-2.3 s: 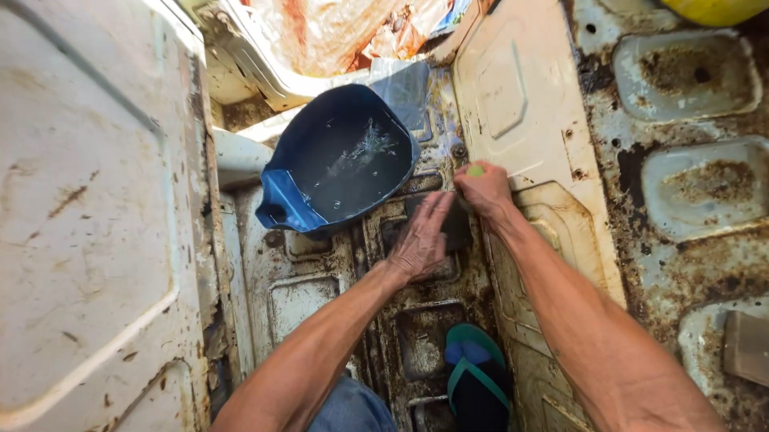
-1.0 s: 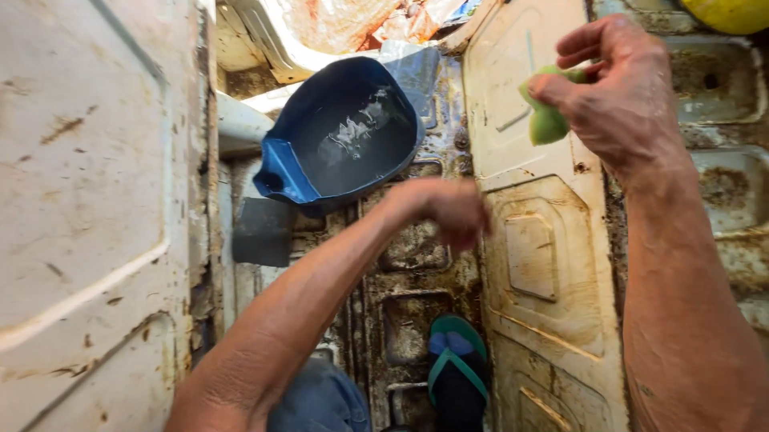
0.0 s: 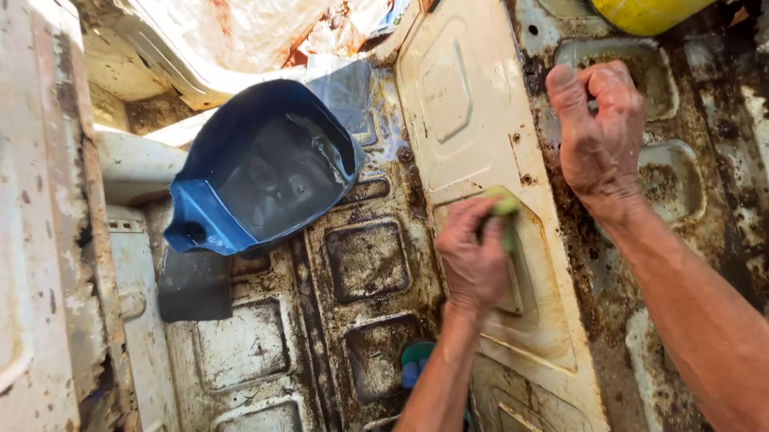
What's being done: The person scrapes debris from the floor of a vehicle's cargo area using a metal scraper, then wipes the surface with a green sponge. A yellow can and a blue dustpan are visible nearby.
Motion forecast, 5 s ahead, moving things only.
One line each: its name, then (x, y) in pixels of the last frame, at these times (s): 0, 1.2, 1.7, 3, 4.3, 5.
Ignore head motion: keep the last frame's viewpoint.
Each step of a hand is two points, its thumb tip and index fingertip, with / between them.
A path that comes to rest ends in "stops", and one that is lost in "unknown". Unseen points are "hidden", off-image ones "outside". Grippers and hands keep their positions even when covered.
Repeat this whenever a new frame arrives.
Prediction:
green sponge: (503, 214) (516, 220) (494, 202) (425, 208) (440, 216) (474, 228)
left hand: (502, 208)/(505, 201) (520, 218)/(526, 218) (499, 205)/(502, 202) (426, 213)/(428, 208) (440, 215)/(443, 207) (466, 225)/(475, 216)
right hand: (557, 73)/(569, 107) (557, 68)/(557, 108) (542, 71)/(562, 105) (542, 76)/(564, 91) (541, 77)/(563, 92) (531, 75)/(557, 97)

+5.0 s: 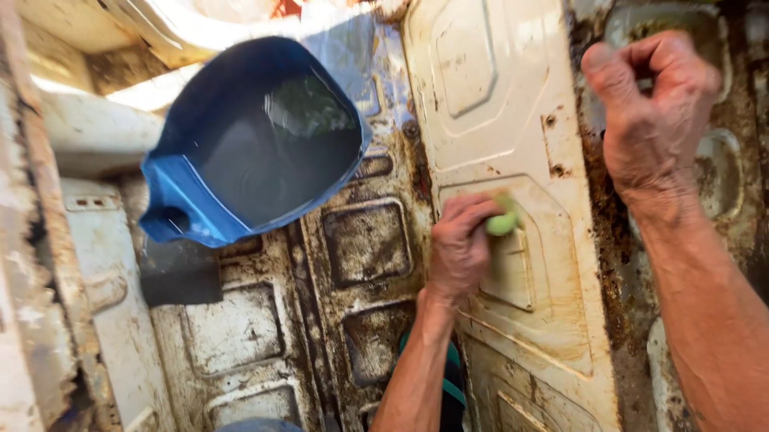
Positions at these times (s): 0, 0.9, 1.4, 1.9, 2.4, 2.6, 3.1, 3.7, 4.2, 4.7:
green sponge: (501, 218) (546, 218) (567, 226) (482, 161) (493, 205) (462, 216) (474, 212) (476, 172) (480, 113) hidden
left hand: (492, 214)/(504, 206) (533, 218)/(545, 208) (567, 237)/(573, 222) (485, 171)/(483, 164) (483, 208)/(491, 202) (456, 216)/(464, 211) (477, 212)/(482, 212) (495, 218)/(498, 225) (485, 106)/(469, 118) (307, 178)/(282, 167)
right hand: (595, 47)/(618, 76) (627, 41)/(624, 92) (622, 35)/(621, 85) (617, 41)/(619, 88) (623, 42)/(620, 85) (622, 41)/(618, 84) (609, 42)/(612, 83) (606, 49)/(621, 85) (599, 52)/(611, 81) (589, 61)/(601, 92)

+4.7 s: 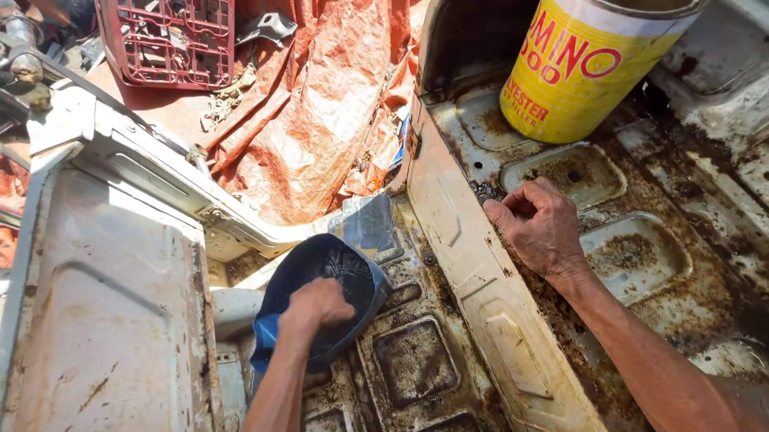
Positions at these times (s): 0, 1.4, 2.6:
green sponge: hidden (508, 299) (563, 388)
left hand: (350, 309)/(334, 305) (501, 310)/(508, 294) (559, 389)/(558, 377)
right hand: (485, 200)/(509, 212) (489, 196)/(515, 205) (482, 194)/(496, 193)

